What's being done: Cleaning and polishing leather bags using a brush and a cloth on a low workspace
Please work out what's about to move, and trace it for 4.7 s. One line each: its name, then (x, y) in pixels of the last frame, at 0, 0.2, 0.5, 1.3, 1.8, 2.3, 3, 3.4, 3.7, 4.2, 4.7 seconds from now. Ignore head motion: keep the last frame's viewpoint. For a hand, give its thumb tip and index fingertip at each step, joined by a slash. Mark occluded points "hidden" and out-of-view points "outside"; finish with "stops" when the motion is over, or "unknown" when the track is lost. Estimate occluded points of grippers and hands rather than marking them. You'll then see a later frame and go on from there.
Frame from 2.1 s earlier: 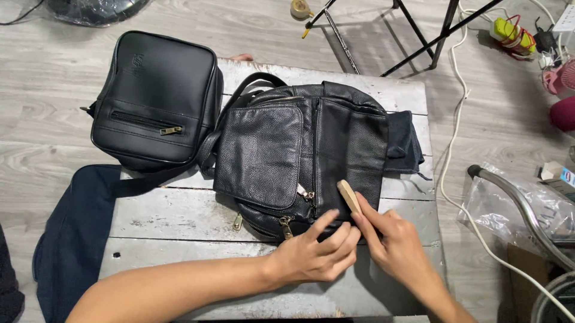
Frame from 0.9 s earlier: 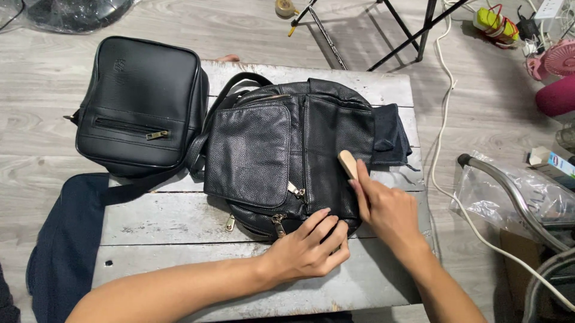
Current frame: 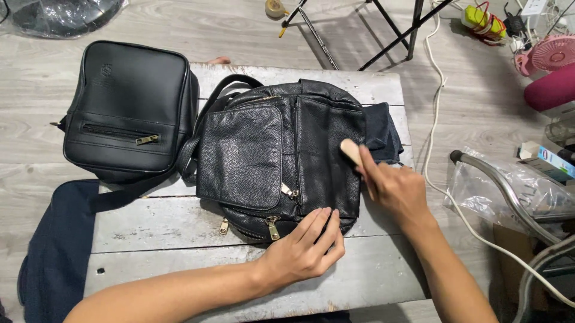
small wooden brush: (354, 154) (346, 163) (343, 134) (348, 162) (353, 135) (352, 171) (352, 214) (355, 212) (351, 207) (336, 113) (315, 119)
right hand: (362, 164)/(365, 144) (361, 176)/(356, 155) (355, 145)/(351, 123) (363, 173)/(358, 155) (365, 143)/(364, 124) (366, 182)/(362, 163) (366, 230)/(360, 209) (370, 228)/(363, 212) (368, 223)/(359, 203) (345, 126)/(347, 107) (325, 135)/(330, 113)

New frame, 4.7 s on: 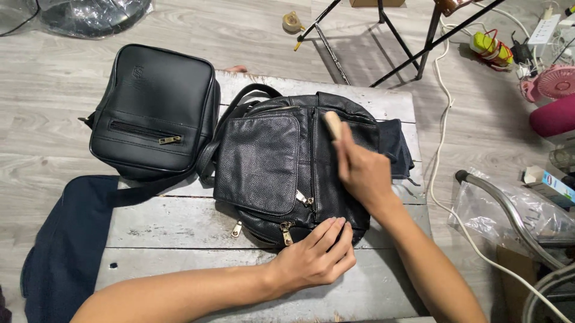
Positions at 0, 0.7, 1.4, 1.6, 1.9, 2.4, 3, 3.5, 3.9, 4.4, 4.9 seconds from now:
small wooden brush: (335, 127) (337, 208) (340, 214) (337, 161) (340, 173) (327, 228) (195, 200) (191, 236) (190, 228) stops
small dark navy cloth: (395, 148) (395, 148) (395, 148) (395, 148) (395, 148) (395, 148) (394, 137) (428, 137) (348, 119) (344, 226) (334, 142)
left hand: (342, 249)/(344, 241) (341, 253)/(344, 245) (342, 250)/(345, 245) (343, 253)/(346, 244) (344, 252)/(346, 243) (362, 256)/(381, 258) (190, 212)/(181, 222) (193, 220)/(175, 218) (280, 218)/(276, 177) (301, 240)/(303, 159) (304, 237)/(305, 162)
right hand: (341, 144)/(346, 123) (350, 222)/(342, 203) (354, 228)/(345, 210) (349, 172)/(347, 154) (352, 191)/(349, 169) (342, 269)/(354, 259) (384, 140)/(410, 125) (413, 139)/(440, 129) (351, 127)/(355, 93) (348, 231)/(333, 209) (351, 160)/(327, 129)

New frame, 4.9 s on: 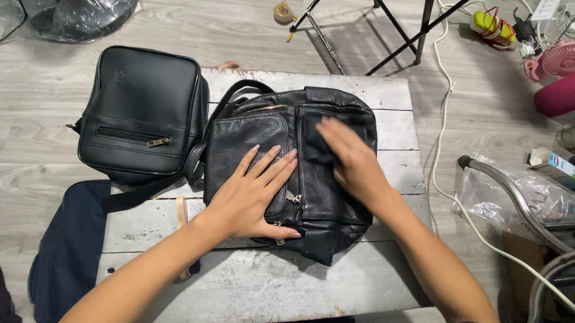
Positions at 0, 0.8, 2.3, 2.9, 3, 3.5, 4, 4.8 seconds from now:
small dark navy cloth: (322, 139) (353, 148) (338, 123) (338, 189) (332, 155) (348, 164) (334, 123) (336, 145)
left hand: (298, 236)/(296, 160) (298, 231)/(297, 163) (296, 233)/(299, 168) stops
right hand: (345, 155)/(317, 125) (354, 148)/(336, 131) (350, 136)/(333, 101) (346, 199)/(328, 169) (345, 168)/(320, 137) (358, 177)/(348, 147) (344, 135)/(338, 100) (349, 158)/(334, 127)

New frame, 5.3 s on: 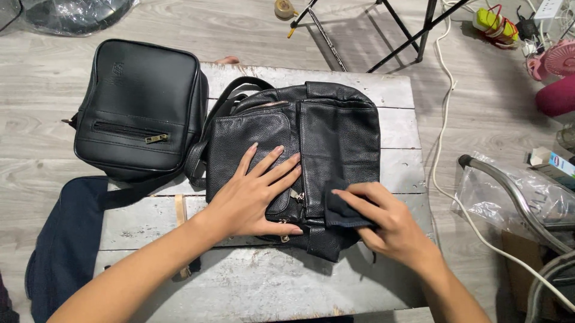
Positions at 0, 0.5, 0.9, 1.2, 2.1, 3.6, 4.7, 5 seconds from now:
small dark navy cloth: (345, 208) (313, 145) (335, 212) (318, 132) (327, 116) (322, 146) (406, 124) (403, 122)
left hand: (300, 232)/(301, 168) (300, 230)/(299, 166) (299, 231)/(300, 168) (300, 232)/(301, 168) (299, 232)/(300, 168) (299, 232)/(304, 174) (294, 216)/(291, 198) (297, 207)/(292, 196)
right hand: (362, 219)/(338, 193) (325, 153)/(303, 134) (357, 213)/(328, 196) (331, 137)/(312, 121) (339, 117)/(322, 93) (339, 152)/(315, 139) (398, 129)/(414, 113) (392, 130)/(407, 109)

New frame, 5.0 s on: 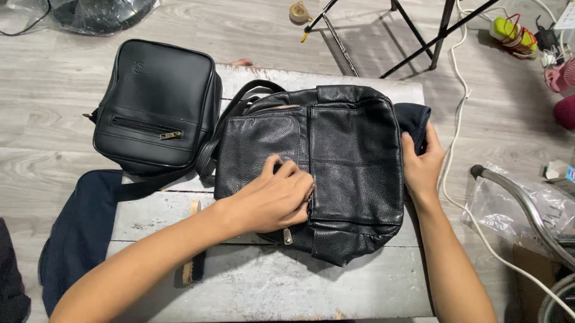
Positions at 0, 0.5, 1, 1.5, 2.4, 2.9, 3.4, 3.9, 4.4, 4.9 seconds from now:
small wooden brush: (193, 244) (193, 244) (193, 244) (193, 244) (175, 213) (319, 169) (347, 192) (418, 179) (417, 159) (410, 153)
small dark navy cloth: (412, 125) (411, 124) (410, 124) (409, 125) (407, 142) stops
black leather backpack: (309, 172) (309, 172) (309, 172) (307, 175) (306, 174) (298, 176) (297, 175) (297, 179) (300, 182) (302, 187)
left hand: (304, 206)/(299, 195) (304, 210)/(310, 198) (299, 211)/(299, 193) (300, 212)/(295, 202) (179, 221)/(165, 212) (362, 220)/(367, 223) (334, 228)/(356, 229) (250, 105)/(225, 100) (276, 121)/(238, 115) (261, 137)/(250, 133)
right hand: (404, 135)/(420, 113) (402, 134)/(416, 113) (400, 134)/(414, 112) (400, 134)/(413, 112) (411, 138)/(444, 115) (349, 275)/(368, 208) (351, 249)/(340, 205) (391, 215)/(379, 190) (373, 178)/(394, 163) (378, 173)/(393, 164)

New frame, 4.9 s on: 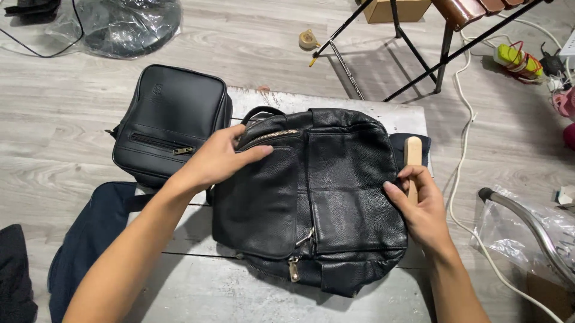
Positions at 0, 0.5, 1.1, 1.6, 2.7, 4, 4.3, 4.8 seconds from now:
small wooden brush: (412, 168) (390, 172) (368, 169) (239, 188) (258, 176) (302, 139) (285, 158) (301, 141)
black leather backpack: (309, 200) (301, 218) (323, 218) (327, 215) (324, 217) stops
left hand: (270, 151)/(260, 148) (257, 182)/(245, 158) (256, 201)/(254, 171) (262, 203)/(249, 171) (259, 204)/(258, 171) (269, 196)/(270, 164) stops
right hand: (383, 187)/(397, 178) (366, 199)/(378, 189) (368, 180)/(383, 153) (265, 194)/(250, 177) (278, 184)/(266, 168) (314, 152)/(310, 135) (300, 170)/(292, 156) (316, 159)/(307, 139)

